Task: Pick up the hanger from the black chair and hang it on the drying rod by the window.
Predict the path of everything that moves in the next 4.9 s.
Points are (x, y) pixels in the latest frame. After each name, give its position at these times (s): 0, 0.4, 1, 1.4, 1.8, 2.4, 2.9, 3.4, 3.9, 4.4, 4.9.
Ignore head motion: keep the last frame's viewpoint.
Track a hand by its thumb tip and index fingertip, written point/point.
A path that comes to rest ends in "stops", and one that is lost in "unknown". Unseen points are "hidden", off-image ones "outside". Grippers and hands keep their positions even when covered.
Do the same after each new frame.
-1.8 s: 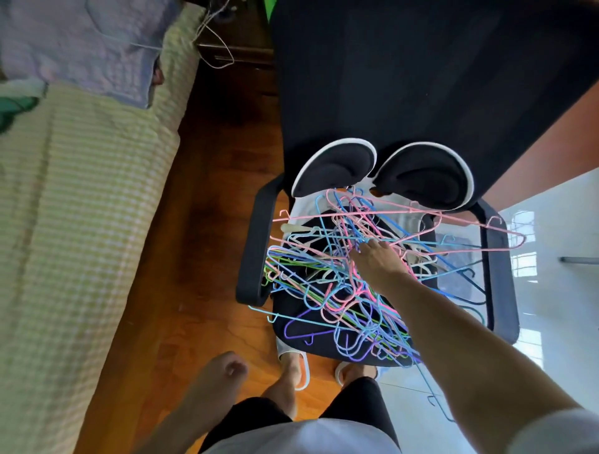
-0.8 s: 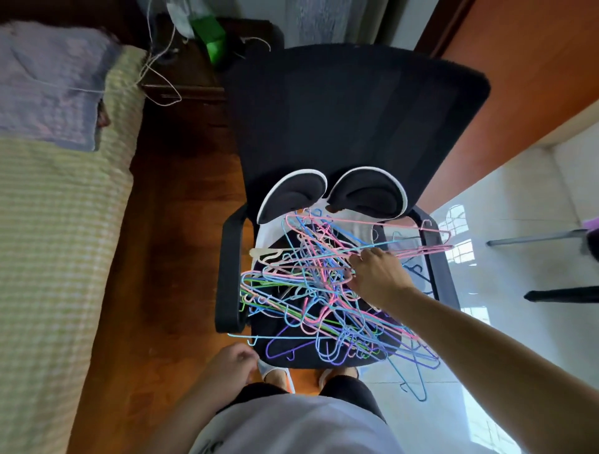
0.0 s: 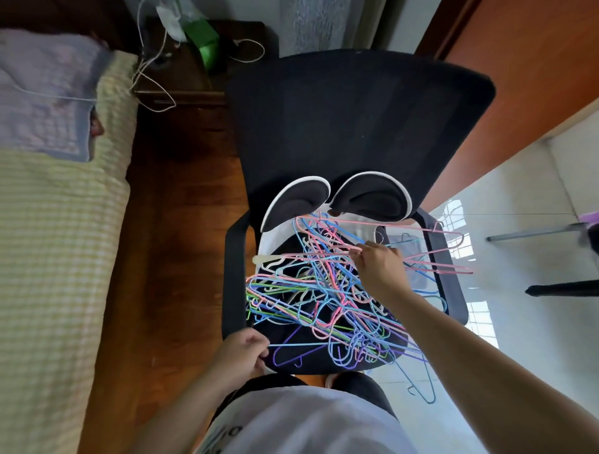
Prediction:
light pink hanger: (374, 262) (368, 245) (349, 193) (226, 210) (225, 233) (201, 245) (180, 221) (292, 80) outside outside hidden
light pink hanger: (379, 232) (379, 232) (379, 232) (379, 232) (379, 232) (383, 241) (391, 251) (418, 296) hidden hidden hidden
left hand: (263, 345)/(267, 353) (262, 334)/(270, 341) (341, 331)/(290, 265) (231, 327)/(233, 312) (235, 342)/(231, 324) (234, 351)/(228, 336) (214, 338)/(206, 323) (265, 259)/(264, 245) outside outside unknown
right hand: (355, 251)/(357, 258) (341, 254)/(331, 252) (393, 199)/(371, 212) (266, 289)/(257, 272) (431, 269)/(424, 237) (437, 259)/(427, 227) (456, 268)/(447, 245) (448, 401)/(440, 366) outside outside unknown

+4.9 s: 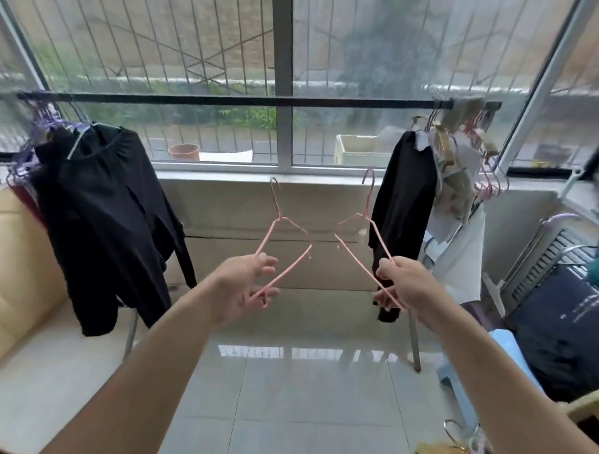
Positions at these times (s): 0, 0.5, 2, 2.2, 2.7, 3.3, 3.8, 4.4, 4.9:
light pink hanger: (279, 248) (311, 136) (381, 140) (385, 150) (397, 150) (417, 134) hidden hidden hidden
light pink hanger: (367, 248) (383, 138) (443, 90) (443, 90) (443, 90) (443, 90) hidden hidden hidden
left hand: (261, 257)/(276, 266) (306, 147)/(319, 166) (400, 185)/(398, 174) (363, 177)/(364, 173) (329, 168)/(333, 168) (332, 185)/(336, 186) (217, 294)/(221, 294) unknown
right hand: (384, 263)/(380, 278) (399, 187)/(388, 194) (381, 157)/(370, 156) (387, 159)/(379, 165) (400, 153)/(392, 164) (406, 150)/(407, 139) (246, 251)/(244, 255) outside outside

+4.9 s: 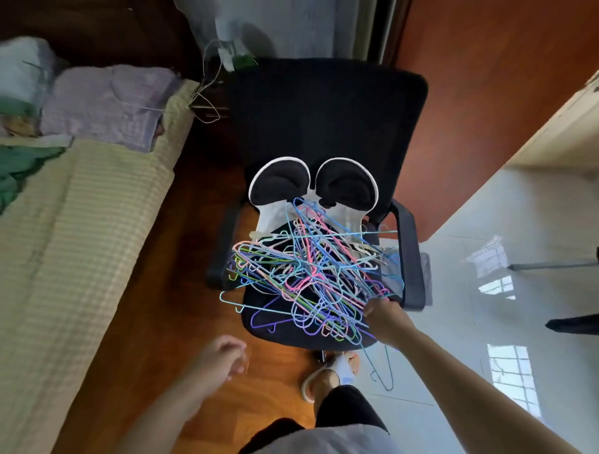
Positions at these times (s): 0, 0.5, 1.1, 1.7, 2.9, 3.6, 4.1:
pale mint hanger: hidden hidden (309, 219) (309, 219) (334, 197) (269, 189) (236, 195)
left hand: (239, 347)/(248, 349) (263, 309)/(270, 307) (240, 272)/(247, 275) (232, 270)/(237, 274) (260, 262)/(263, 256) (220, 261)/(228, 243) (197, 264)/(197, 245)
right hand: (372, 314)/(368, 317) (354, 274)/(345, 264) (346, 253)/(341, 255) (309, 257)/(305, 243) (361, 221)/(352, 219) (286, 248)/(285, 246) (300, 300)/(300, 274)

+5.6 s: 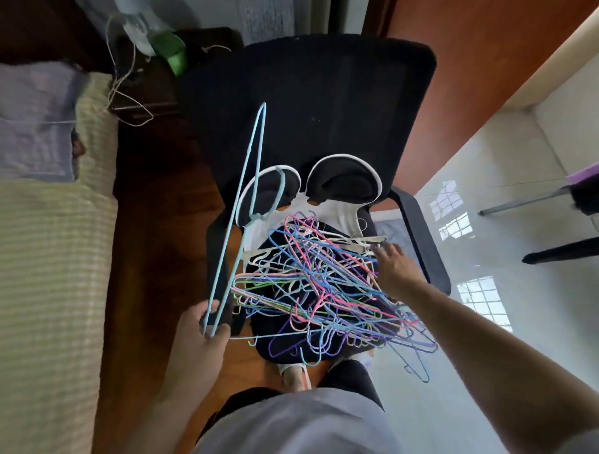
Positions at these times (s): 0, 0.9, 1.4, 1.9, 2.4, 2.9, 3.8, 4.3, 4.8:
pale mint hanger: (241, 220) (257, 203) (250, 209) (243, 218) (227, 223) (269, 190) outside hidden hidden
dark blue hanger: hidden hidden hidden (322, 258) (316, 251) (432, 264) outside hidden hidden
left hand: (226, 323)/(219, 299) (244, 306)/(239, 282) (232, 311)/(225, 287) (227, 317)/(218, 295) (223, 329)/(214, 308) (252, 312)/(246, 285) outside unknown
right hand: (387, 266)/(374, 241) (395, 267)/(381, 253) (380, 255)/(369, 250) (363, 229)/(351, 224) (344, 204)/(332, 208) (462, 318)/(450, 318) outside unknown

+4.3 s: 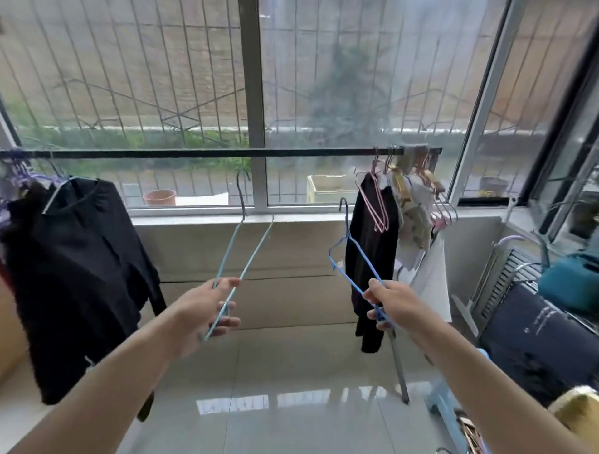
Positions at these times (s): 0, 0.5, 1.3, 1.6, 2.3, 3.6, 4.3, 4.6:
pale mint hanger: (241, 255) (256, 194) (316, 186) (321, 180) (353, 179) hidden hidden hidden
dark blue hanger: (354, 262) (353, 183) (361, 191) (368, 182) (368, 185) hidden hidden hidden
left hand: (228, 280)/(242, 283) (247, 206)/(257, 215) (308, 199)/(318, 199) (312, 193)/(323, 194) (354, 187)/(358, 195) outside unknown
right hand: (371, 280)/(366, 298) (360, 186)/(355, 200) (376, 212)/(378, 200) (374, 208)/(367, 185) (400, 192)/(396, 181) outside outside outside

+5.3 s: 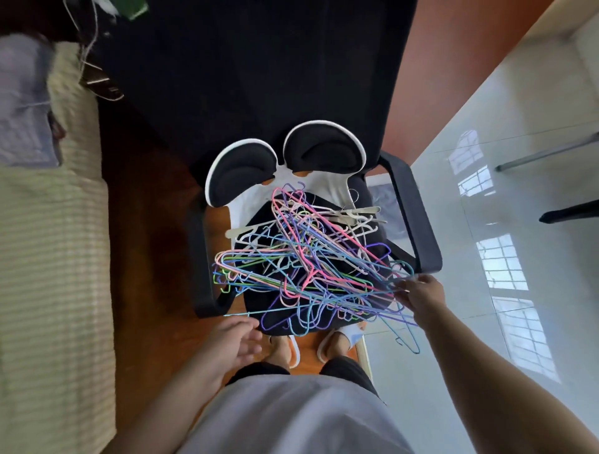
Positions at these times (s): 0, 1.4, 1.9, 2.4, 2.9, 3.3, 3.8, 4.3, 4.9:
sky blue hanger: (346, 262) (375, 120) (225, 201) (196, 241) (219, 224) (224, 220) (241, 186) (356, 184) outside
hot pink hanger: (326, 257) (326, 257) (326, 257) (330, 259) (332, 259) (360, 260) (465, 193) outside hidden
left hand: (249, 327)/(259, 327) (440, 256)/(432, 226) (256, 310)/(263, 296) (232, 344)/(243, 330) (252, 326)/(261, 311) (262, 324)/(269, 308) (264, 309)/(277, 293) (319, 321)/(332, 321) outside
right hand: (401, 286)/(404, 282) (380, 292)/(374, 273) (433, 335)/(427, 333) (411, 293)/(406, 293) (414, 281)/(407, 289) (462, 281)/(454, 285) (531, 316)/(526, 294) (490, 418)/(483, 380) outside

